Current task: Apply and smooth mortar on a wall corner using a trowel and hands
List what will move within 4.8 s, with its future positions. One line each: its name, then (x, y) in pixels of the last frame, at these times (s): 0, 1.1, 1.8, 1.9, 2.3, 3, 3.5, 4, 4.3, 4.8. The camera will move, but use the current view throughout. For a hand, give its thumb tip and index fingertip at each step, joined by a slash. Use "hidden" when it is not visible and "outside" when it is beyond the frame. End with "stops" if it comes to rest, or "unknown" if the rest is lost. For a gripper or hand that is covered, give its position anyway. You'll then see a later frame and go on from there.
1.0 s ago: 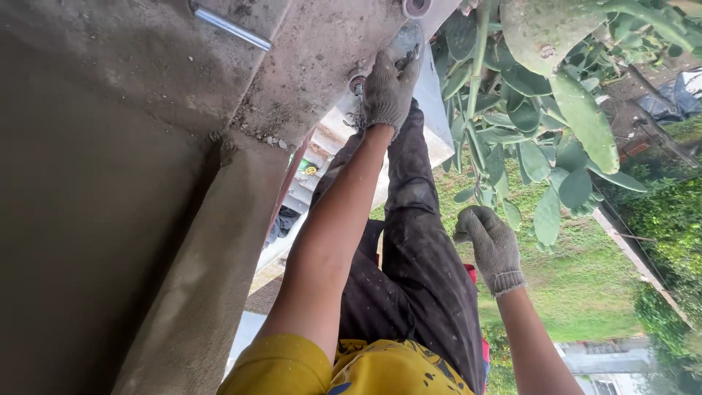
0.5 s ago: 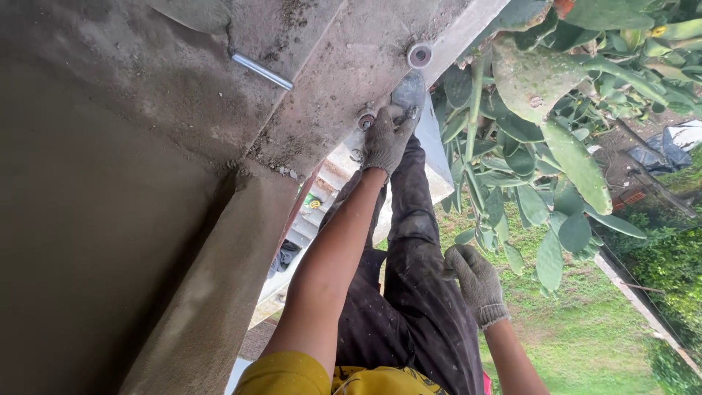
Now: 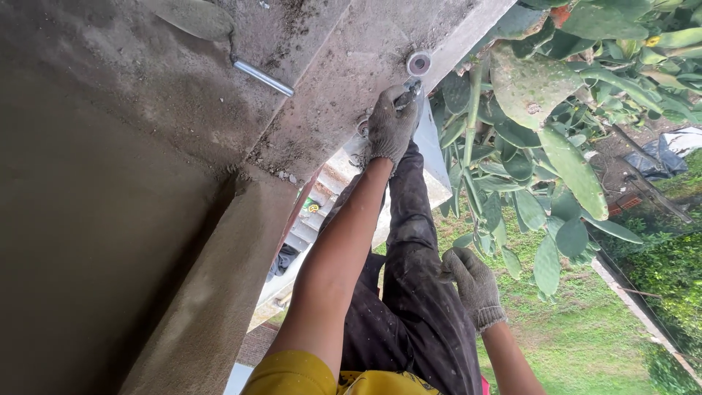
dark crumpled wad (pipe plug): (407, 97) (420, 75) (425, 70) stops
left hand: (418, 96)/(405, 87) (425, 81)/(413, 70) (422, 69)/(435, 75) (430, 69)/(427, 76) (420, 58)/(418, 64) (401, 58)/(441, 82) (423, 63)/(430, 81) (415, 68)/(419, 78) (400, 45)/(422, 85) (424, 66)/(430, 76)
right hand: (445, 252)/(442, 265) (456, 240)/(450, 247) (462, 223)/(456, 230) (463, 223)/(457, 230) (477, 219)/(470, 228) (470, 243)/(463, 249) (483, 245)/(475, 250) (487, 250)/(477, 252) (463, 260)/(456, 268) (487, 261)/(477, 265)

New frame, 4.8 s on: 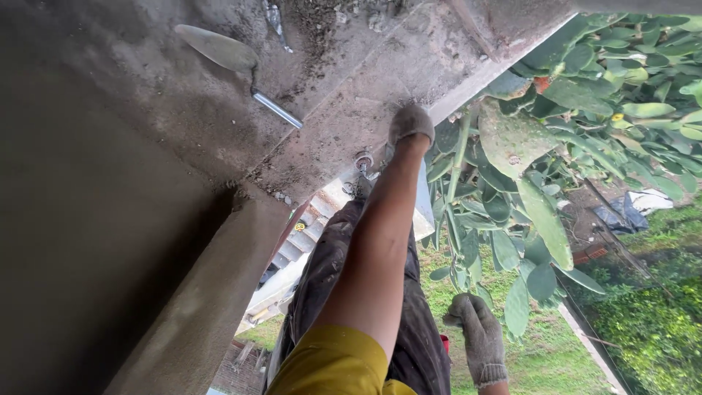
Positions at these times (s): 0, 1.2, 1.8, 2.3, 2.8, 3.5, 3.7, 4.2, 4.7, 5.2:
metal trowel: (236, 61) (289, 57) (267, 8) (299, 90) (360, 58) (402, 1) (425, 27) outside outside outside
white crumpled scrap: (275, 24) (275, 24) outside outside outside outside outside outside outside outside
left hand: (419, 114)/(423, 123) (255, 99)/(252, 96) (223, 73)/(165, 31) (212, 67)/(166, 20) (211, 65)/(163, 13) (217, 65)/(164, 18) (189, 70)/(153, 38) (164, 57)/(140, 13) outside outside
right hand: (461, 297)/(452, 300) (290, 109)/(306, 112) (264, 29)/(274, 52) (309, 112)/(319, 130) (382, 82)/(385, 103) (405, 57)/(407, 77) (414, 52)/(406, 71) outside/(437, 11) outside outside

